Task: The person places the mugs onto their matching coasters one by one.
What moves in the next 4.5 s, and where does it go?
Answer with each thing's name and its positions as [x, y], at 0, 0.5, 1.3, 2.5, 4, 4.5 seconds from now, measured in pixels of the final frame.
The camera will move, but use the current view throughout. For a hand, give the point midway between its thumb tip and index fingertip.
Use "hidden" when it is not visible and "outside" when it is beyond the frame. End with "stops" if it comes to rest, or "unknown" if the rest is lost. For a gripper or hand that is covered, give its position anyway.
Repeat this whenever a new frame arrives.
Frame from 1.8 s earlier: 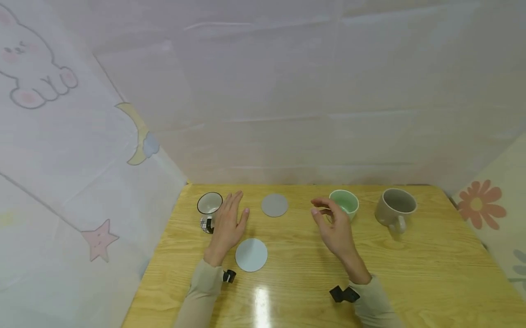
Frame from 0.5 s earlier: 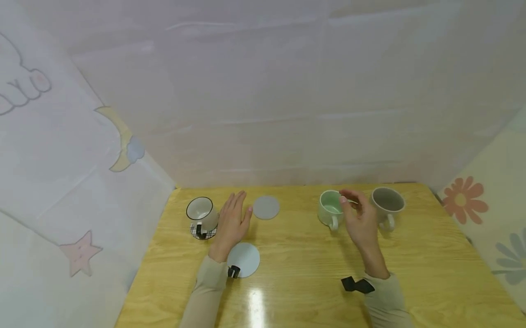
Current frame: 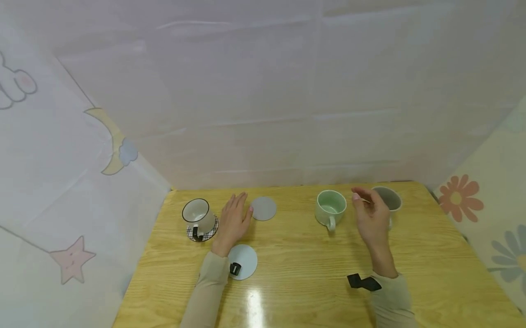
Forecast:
right hand: [360, 193] [370, 191] [377, 192] [398, 206] [397, 220] [391, 221]

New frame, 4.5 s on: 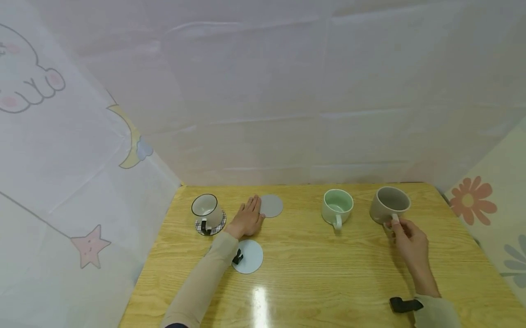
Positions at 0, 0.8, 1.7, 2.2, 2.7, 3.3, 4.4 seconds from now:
gray-brown mug: [390, 206] [390, 206] [388, 206] [389, 203] [389, 200] [384, 195] [369, 187]
right hand: [399, 222] [399, 226] [396, 225] [396, 224] [395, 222] [393, 218] [381, 210]

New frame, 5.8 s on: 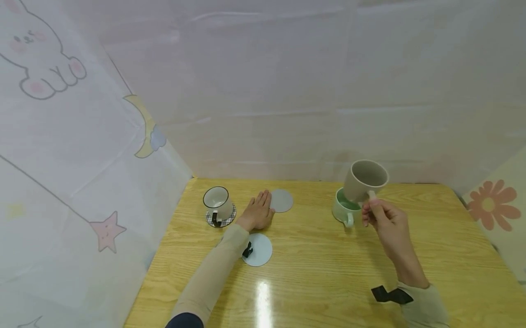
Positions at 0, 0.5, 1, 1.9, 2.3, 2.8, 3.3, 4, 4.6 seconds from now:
gray-brown mug: [365, 181] [354, 182] [343, 180] [335, 178] [331, 177] [326, 177] [322, 177] [314, 178] [307, 181]
right hand: [373, 206] [361, 207] [349, 207] [340, 204] [335, 202] [330, 202] [325, 202] [318, 203] [310, 206]

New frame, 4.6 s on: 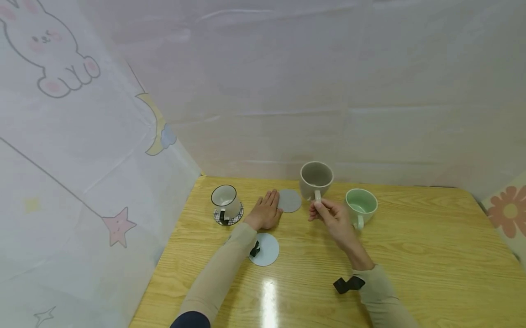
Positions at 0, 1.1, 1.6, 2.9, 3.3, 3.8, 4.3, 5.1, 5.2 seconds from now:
gray-brown mug: [316, 181] [308, 183] [303, 182] [296, 186] [294, 187] [291, 188] stops
right hand: [318, 207] [309, 208] [305, 207] [297, 208] [295, 209] [292, 209] stops

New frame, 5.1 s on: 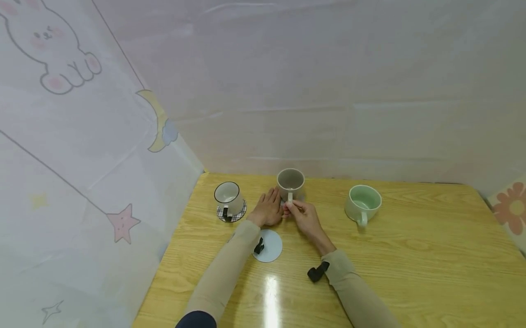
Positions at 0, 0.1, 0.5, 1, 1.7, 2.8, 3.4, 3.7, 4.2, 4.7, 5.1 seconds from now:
left hand: [288, 198] [288, 198] [287, 198] [288, 198] [288, 197] [283, 198] [278, 196] [277, 199] [276, 204] [272, 216] [270, 220]
right hand: [291, 206] [291, 205] [291, 205] [292, 204] [293, 203] [306, 205] [318, 209] [324, 210] [332, 211] [341, 214] [349, 216]

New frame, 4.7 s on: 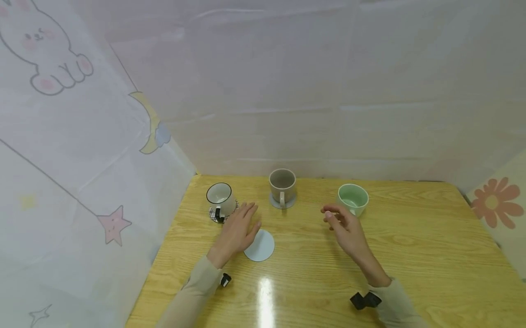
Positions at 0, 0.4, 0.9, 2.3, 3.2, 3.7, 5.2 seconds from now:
light blue round coaster: [260, 245] [260, 245] [260, 245] [260, 245] [260, 245] [260, 245] [261, 234]
left hand: [264, 215] [262, 220] [260, 226] [258, 241] [255, 248] [252, 248] [254, 237]
right hand: [331, 211] [337, 213] [345, 213] [365, 213] [362, 216] [354, 218] [351, 219]

